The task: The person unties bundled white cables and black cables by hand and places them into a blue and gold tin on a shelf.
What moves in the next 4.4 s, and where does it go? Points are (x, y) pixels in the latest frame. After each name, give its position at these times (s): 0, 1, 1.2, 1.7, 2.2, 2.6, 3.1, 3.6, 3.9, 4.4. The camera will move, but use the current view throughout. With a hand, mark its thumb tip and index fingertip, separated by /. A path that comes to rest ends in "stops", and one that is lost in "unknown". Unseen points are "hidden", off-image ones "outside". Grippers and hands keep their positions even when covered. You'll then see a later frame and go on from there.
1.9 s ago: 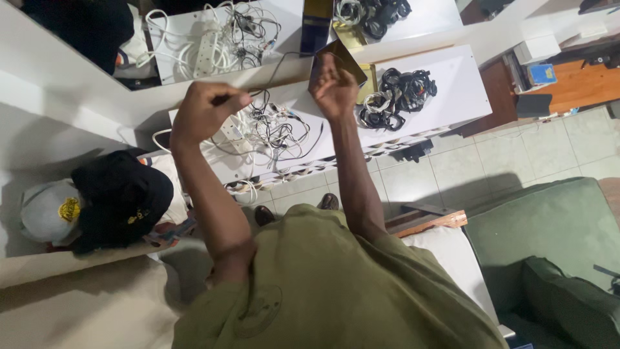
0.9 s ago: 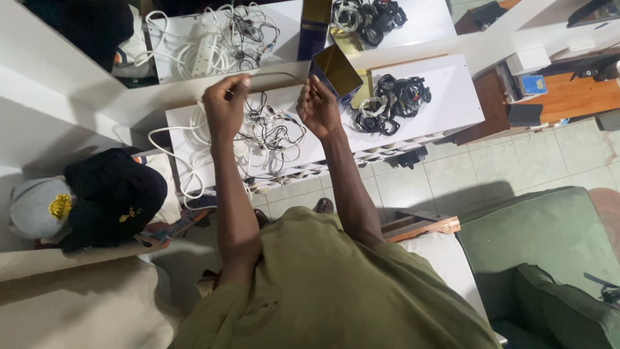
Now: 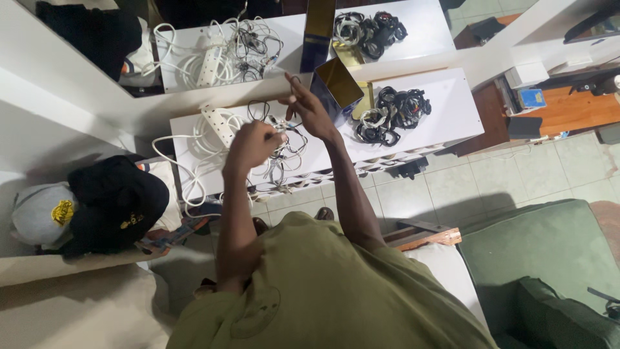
black cable: (292, 105) (284, 90) (287, 95) (274, 119) (288, 108) (291, 115) (275, 126) (289, 133) stops
left hand: (284, 133)/(274, 141) (272, 119)/(280, 117) (282, 128)/(284, 128) (263, 104)/(262, 106) (277, 121)/(283, 119) (275, 133)/(272, 132) (273, 116)/(271, 112) (282, 130)/(286, 123) (272, 121)/(282, 115) (282, 142)/(279, 112)
right hand: (289, 100)/(288, 70) (295, 86)/(282, 66) (285, 84)/(280, 59) (284, 121)/(262, 120) (302, 106)/(281, 92) (283, 116)/(279, 101) (287, 122)/(275, 140) (304, 111)/(308, 127) (301, 110)/(304, 125) (297, 113)/(287, 128)

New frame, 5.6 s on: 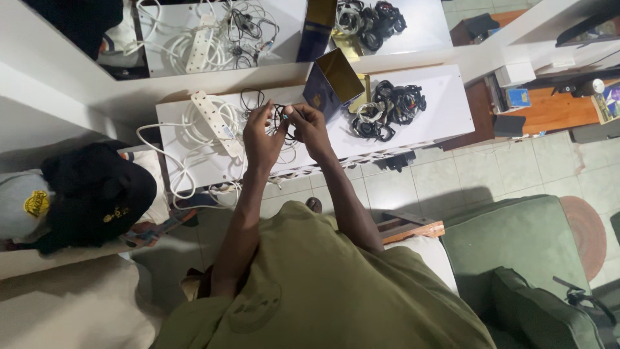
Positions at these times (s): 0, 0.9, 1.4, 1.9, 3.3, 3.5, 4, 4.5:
black cable: (283, 121) (289, 118) (283, 117) (285, 116) (284, 107) (282, 108) (282, 111) (297, 112)
left hand: (285, 122)/(272, 100) (263, 115)/(268, 113) (266, 114)/(273, 118) (271, 122)/(273, 109) (275, 121)/(275, 116) (275, 121)/(273, 116) (272, 120)/(271, 107) (289, 120)/(291, 121)
right hand: (290, 110)/(286, 115) (302, 105)/(291, 108) (301, 103)/(289, 109) (297, 104)/(290, 110) (296, 106)/(291, 104) (295, 107)/(290, 104) (301, 104)/(288, 110) (315, 112)/(302, 117)

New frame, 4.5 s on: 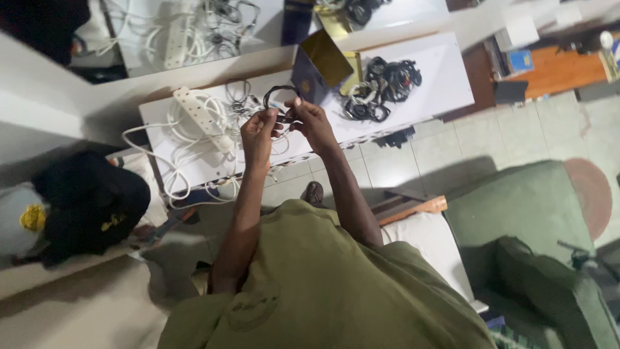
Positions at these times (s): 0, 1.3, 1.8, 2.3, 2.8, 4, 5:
black cable: (281, 103) (364, 107) (355, 115) (367, 101) (375, 95) (369, 92) hidden
white cable: (277, 147) (277, 147) (277, 147) (277, 147) (277, 147) (277, 147) (257, 123)
left hand: (273, 113)/(276, 113) (357, 89)/(355, 84) (356, 113)/(356, 110) (359, 105)/(357, 100) (364, 93)/(361, 85) (363, 103)/(361, 82) (256, 105)/(256, 104)
right hand: (300, 101)/(287, 107) (377, 95)/(384, 90) (366, 101)/(370, 101) (383, 73)/(385, 71) (388, 86)/(384, 87) (382, 75)/(374, 79) (260, 121)/(267, 119)

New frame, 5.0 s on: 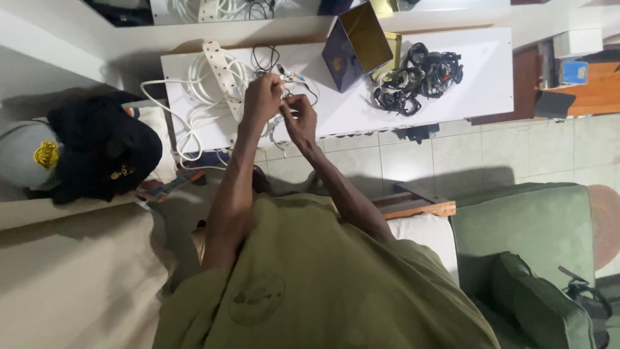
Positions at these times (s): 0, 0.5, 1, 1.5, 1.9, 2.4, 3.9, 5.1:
white cable: (279, 105) (299, 68) (297, 63) (283, 60) (311, 48) (301, 27) (286, 57) (282, 58)
left hand: (281, 86)/(281, 85) (288, 48)/(286, 48) (255, 19)/(256, 22) outside/(235, 1) (269, 2)/(273, 5) (268, 6)/(275, 9) (217, 63)/(209, 70) (254, 50)/(257, 57)
right hand: (282, 103)/(289, 102) (300, 97)/(295, 83) (350, 67)/(330, 71) (330, 56)/(317, 60) (291, 91)/(305, 81) (312, 53)/(296, 66) (393, 20)/(360, 49) (314, 51)/(300, 43)

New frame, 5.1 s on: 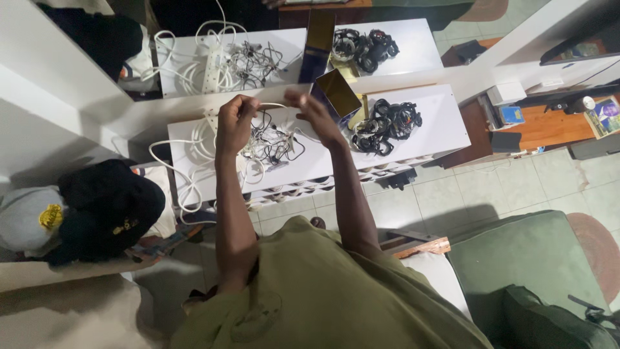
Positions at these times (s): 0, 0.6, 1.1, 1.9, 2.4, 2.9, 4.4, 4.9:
white cable: (279, 106) (292, 110) (278, 109) (303, 92) (278, 112) (292, 97) (276, 120) (272, 121)
left hand: (256, 101)/(258, 108) (286, 119)/(290, 118) (273, 96)/(267, 104) (290, 117)/(284, 122) (272, 101)/(270, 101) (288, 128)/(291, 121) (276, 135)/(270, 101) (257, 112)/(260, 111)
right hand: (304, 100)/(292, 96) (300, 80)/(283, 84) (285, 105)/(271, 123) (301, 88)/(294, 70) (287, 114)/(269, 121) (289, 96)/(284, 77) (292, 103)/(285, 119) (287, 110)/(279, 120)

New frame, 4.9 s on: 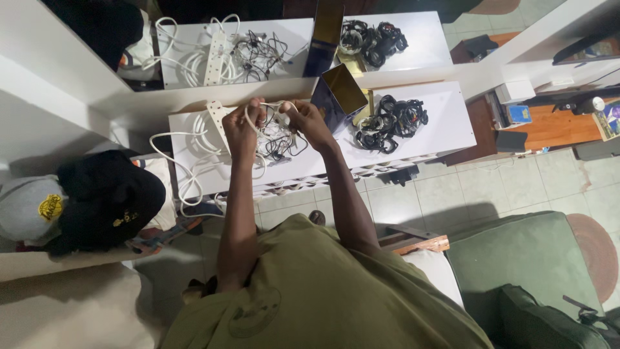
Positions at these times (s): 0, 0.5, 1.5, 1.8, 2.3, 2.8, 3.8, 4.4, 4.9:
white cable: (274, 113) (284, 108) (279, 107) (282, 106) (289, 106) (296, 106) (284, 108) (283, 123) (287, 131)
left hand: (260, 104)/(263, 102) (252, 108)/(266, 99) (289, 120)/(280, 100) (280, 113)/(277, 100) (268, 114)/(270, 110) (287, 126)/(290, 123) (281, 116)/(282, 114) (279, 118)/(271, 109) (284, 118)/(283, 111)
right hand: (290, 102)/(282, 112) (302, 99)/(296, 104) (289, 98)/(277, 105) (290, 97)/(282, 101) (303, 92)/(292, 99) (310, 89)/(299, 97) (293, 99)/(287, 103) (296, 97)/(282, 102) (293, 102)/(296, 123)

